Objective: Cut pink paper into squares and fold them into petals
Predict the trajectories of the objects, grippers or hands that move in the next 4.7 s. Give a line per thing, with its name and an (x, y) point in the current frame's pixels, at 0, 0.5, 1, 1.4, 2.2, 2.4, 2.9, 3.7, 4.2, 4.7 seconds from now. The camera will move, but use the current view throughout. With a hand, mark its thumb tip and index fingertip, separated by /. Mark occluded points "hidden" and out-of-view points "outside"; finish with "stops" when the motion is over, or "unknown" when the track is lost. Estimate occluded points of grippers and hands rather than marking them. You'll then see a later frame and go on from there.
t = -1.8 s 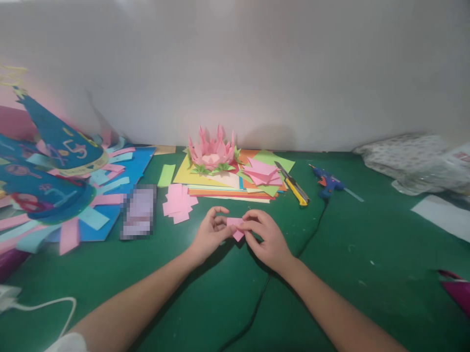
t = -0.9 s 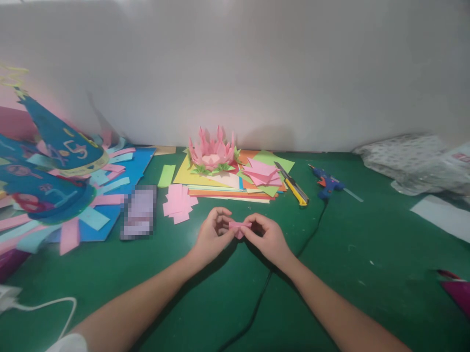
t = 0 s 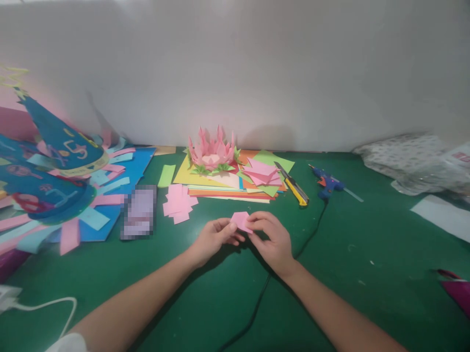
small folded pink paper: (240, 221) (234, 219) (237, 221) (237, 223) (236, 224) (238, 220) (237, 221) (238, 232) stops
left hand: (239, 223)/(242, 225) (236, 218)/(239, 224) (242, 225)/(242, 228) (244, 228)/(244, 227) (243, 230)/(232, 220) (242, 227)/(236, 220) (239, 223)/(234, 228) (239, 235)/(240, 238) (243, 226)/(236, 229) (243, 225)/(237, 231)
right hand: (251, 228)/(247, 230) (244, 229)/(236, 227) (243, 224)/(245, 229) (243, 225)/(245, 231) (238, 228)/(243, 232) (240, 225)/(247, 231) (238, 229)/(241, 225) (239, 227)/(240, 231) (240, 225)/(245, 224) (243, 226)/(240, 229)

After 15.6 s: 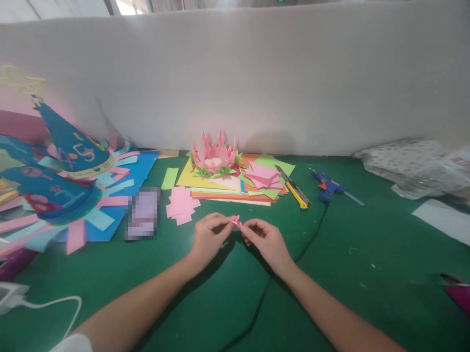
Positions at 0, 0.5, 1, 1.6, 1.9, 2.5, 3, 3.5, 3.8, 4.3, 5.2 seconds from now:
small folded pink paper: (236, 222) (238, 224) (239, 225) (239, 225) (237, 224) (240, 225) (240, 227) (242, 227) (241, 229) (239, 232) (241, 227)
left hand: (234, 223)/(238, 220) (233, 224)/(240, 221) (230, 227)/(240, 222) (232, 226)/(240, 223) (237, 222)/(237, 222) (233, 224)/(240, 221) (234, 228)/(242, 225) (242, 227)/(243, 224) (240, 226)/(241, 228) (241, 224)/(235, 224) (242, 232)/(243, 225)
right hand: (241, 226)/(243, 231) (242, 229)/(245, 232) (245, 229)/(243, 235) (244, 227)/(244, 235) (243, 226)/(241, 232) (243, 228)/(245, 233) (246, 230)/(249, 238) (249, 228)/(247, 230) (247, 231)/(245, 235) (244, 232)/(242, 237) (244, 227)/(244, 229)

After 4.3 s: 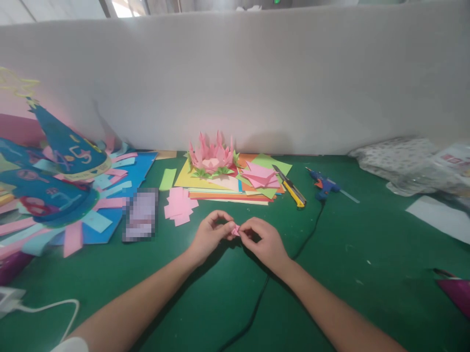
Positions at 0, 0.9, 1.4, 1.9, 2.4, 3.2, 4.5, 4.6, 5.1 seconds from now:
left hand: (238, 223)/(232, 223) (239, 231)/(240, 224) (241, 232)/(241, 227) (239, 227)/(243, 230) (239, 231)/(240, 224) (240, 225)/(238, 238) (241, 225)/(237, 230) (242, 228)/(240, 227) (240, 230)/(248, 228)

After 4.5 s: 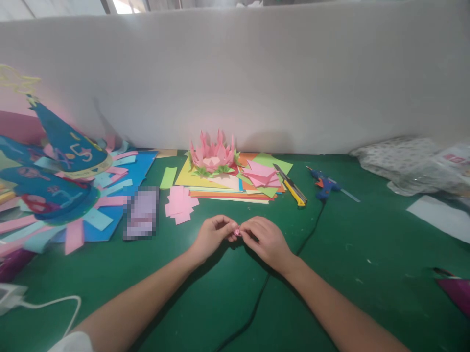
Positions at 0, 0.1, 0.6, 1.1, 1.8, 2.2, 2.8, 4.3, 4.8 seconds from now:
small folded pink paper: (237, 232) (240, 227) (239, 229) (233, 220) (233, 194) (200, 187) stops
pink paper square: (261, 173) (261, 173) (261, 173) (261, 173) (261, 173) (261, 173) (258, 173) (229, 228) (230, 236)
left hand: (241, 223)/(238, 228) (243, 227)/(241, 225) (241, 228)/(249, 226) (236, 218)/(233, 214) (231, 218)/(227, 213) (231, 217)/(227, 214) (218, 206)/(222, 196) (227, 212)/(227, 209) (231, 217)/(230, 216)
right hand: (243, 231)/(241, 235) (245, 227)/(243, 232) (245, 232)/(242, 234) (243, 226)/(241, 211) (234, 201)/(235, 194) (245, 184)/(244, 166) (269, 174)/(262, 172) (249, 227)/(231, 221) (241, 234)/(228, 234)

